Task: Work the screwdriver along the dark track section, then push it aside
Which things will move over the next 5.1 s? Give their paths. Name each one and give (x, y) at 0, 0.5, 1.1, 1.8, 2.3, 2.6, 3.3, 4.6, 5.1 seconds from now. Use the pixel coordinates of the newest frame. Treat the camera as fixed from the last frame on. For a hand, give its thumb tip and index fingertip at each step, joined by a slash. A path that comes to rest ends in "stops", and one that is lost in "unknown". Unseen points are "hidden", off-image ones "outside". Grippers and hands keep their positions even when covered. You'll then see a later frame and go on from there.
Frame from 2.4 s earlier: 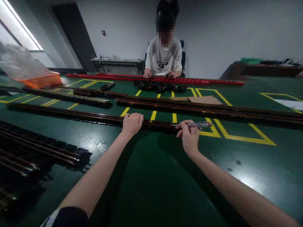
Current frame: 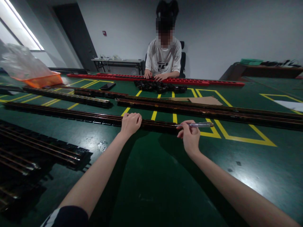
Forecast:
left hand: (141, 116)/(141, 120) (142, 116)/(142, 119) (150, 121)/(149, 120) (146, 117)/(145, 121) (145, 116)/(143, 121) (145, 117)/(143, 121) (148, 118)/(148, 121) (143, 117)/(144, 121) (145, 118)/(144, 122)
right hand: (183, 122)/(182, 124) (183, 122)/(182, 125) (183, 122)/(183, 125) (180, 122)/(180, 125) (181, 122)/(180, 125) (181, 122)/(181, 125) (181, 122)/(180, 125) (184, 122)/(183, 125) (189, 122)/(187, 125)

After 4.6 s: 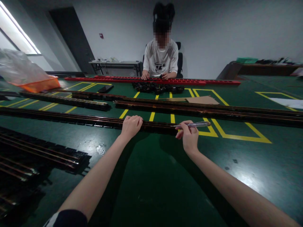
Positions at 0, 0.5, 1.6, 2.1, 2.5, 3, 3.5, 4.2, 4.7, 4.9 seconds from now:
clear-handled screwdriver: (194, 125) (197, 125) (197, 125) (201, 126) (202, 125) (179, 129) (166, 134) (169, 129) stops
long dark track section with copper rails: (95, 120) (92, 120) (93, 121) (93, 122) (93, 121) (95, 121) (96, 122) (107, 123) (111, 124) (112, 124)
right hand: (181, 122)/(181, 126) (186, 122)/(184, 125) (186, 123)/(185, 125) (191, 123)/(190, 125) (190, 123)/(190, 125) (172, 125)/(171, 125) (161, 133)/(162, 131) (173, 132)/(168, 126) stops

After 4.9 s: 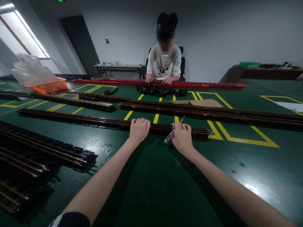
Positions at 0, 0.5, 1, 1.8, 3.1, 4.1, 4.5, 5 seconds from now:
clear-handled screwdriver: (173, 132) (175, 131) (176, 129) (174, 131) (175, 132) (174, 134) (178, 131) (183, 130)
long dark track section with copper rails: (117, 124) (123, 125) (125, 125) (134, 126) (150, 128) (160, 130) (163, 128) (167, 127)
right hand: (176, 133)/(172, 129) (176, 135)/(174, 128) (179, 134)/(175, 126) (177, 136)/(172, 128) (174, 135)/(173, 128) (175, 135)/(173, 131) (180, 131)/(177, 128) (185, 131)/(181, 128)

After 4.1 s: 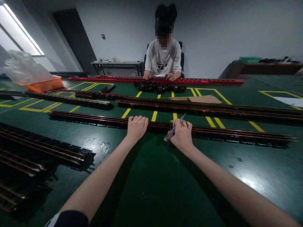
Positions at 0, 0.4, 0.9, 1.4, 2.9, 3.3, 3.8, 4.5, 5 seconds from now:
clear-handled screwdriver: (173, 131) (176, 127) (181, 127) (185, 126) (181, 126) (182, 125) (180, 127) (181, 126) (177, 126)
long dark track section with copper rails: (159, 127) (161, 125) (166, 124) (172, 125) (180, 125) (184, 127) (189, 128) (193, 128) (196, 129)
left hand: (148, 118)/(147, 122) (148, 119)/(148, 120) (152, 122)/(150, 117) (151, 122)/(148, 116) stops
right hand: (173, 131)/(172, 127) (179, 128)/(176, 124) (183, 127)/(180, 125) (187, 128)/(185, 124) (179, 128)/(180, 124) (183, 127)/(181, 122) (178, 128)/(178, 124) (181, 129)/(180, 124) (180, 128)/(177, 122)

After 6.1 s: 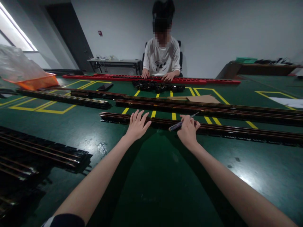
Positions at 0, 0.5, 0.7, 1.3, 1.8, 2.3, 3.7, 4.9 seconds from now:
clear-handled screwdriver: (180, 124) (176, 126) (176, 125) (175, 126) (176, 125) (179, 125) (176, 128) (177, 130)
long dark track section with copper rails: (202, 129) (202, 129) (202, 129) (205, 129) (206, 129) (210, 130) (214, 129) (206, 129)
right hand: (183, 129)/(179, 120) (176, 129)/(175, 123) (177, 128)/(175, 123) (176, 128)/(174, 123) (175, 127)/(175, 121) (180, 128)/(178, 123) (178, 130)/(175, 126) (174, 127)/(171, 123)

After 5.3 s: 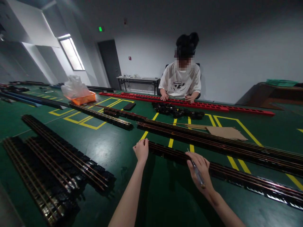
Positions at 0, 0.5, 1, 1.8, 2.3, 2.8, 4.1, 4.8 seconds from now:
clear-handled screwdriver: (196, 171) (172, 138) (168, 138) stops
long dark track section with copper rails: (222, 172) (204, 166) stops
right hand: (188, 161)/(185, 154) (163, 137)/(165, 139) (162, 136)/(162, 139) (162, 137)/(160, 139) (167, 133)/(164, 138) (163, 135)/(162, 138) stops

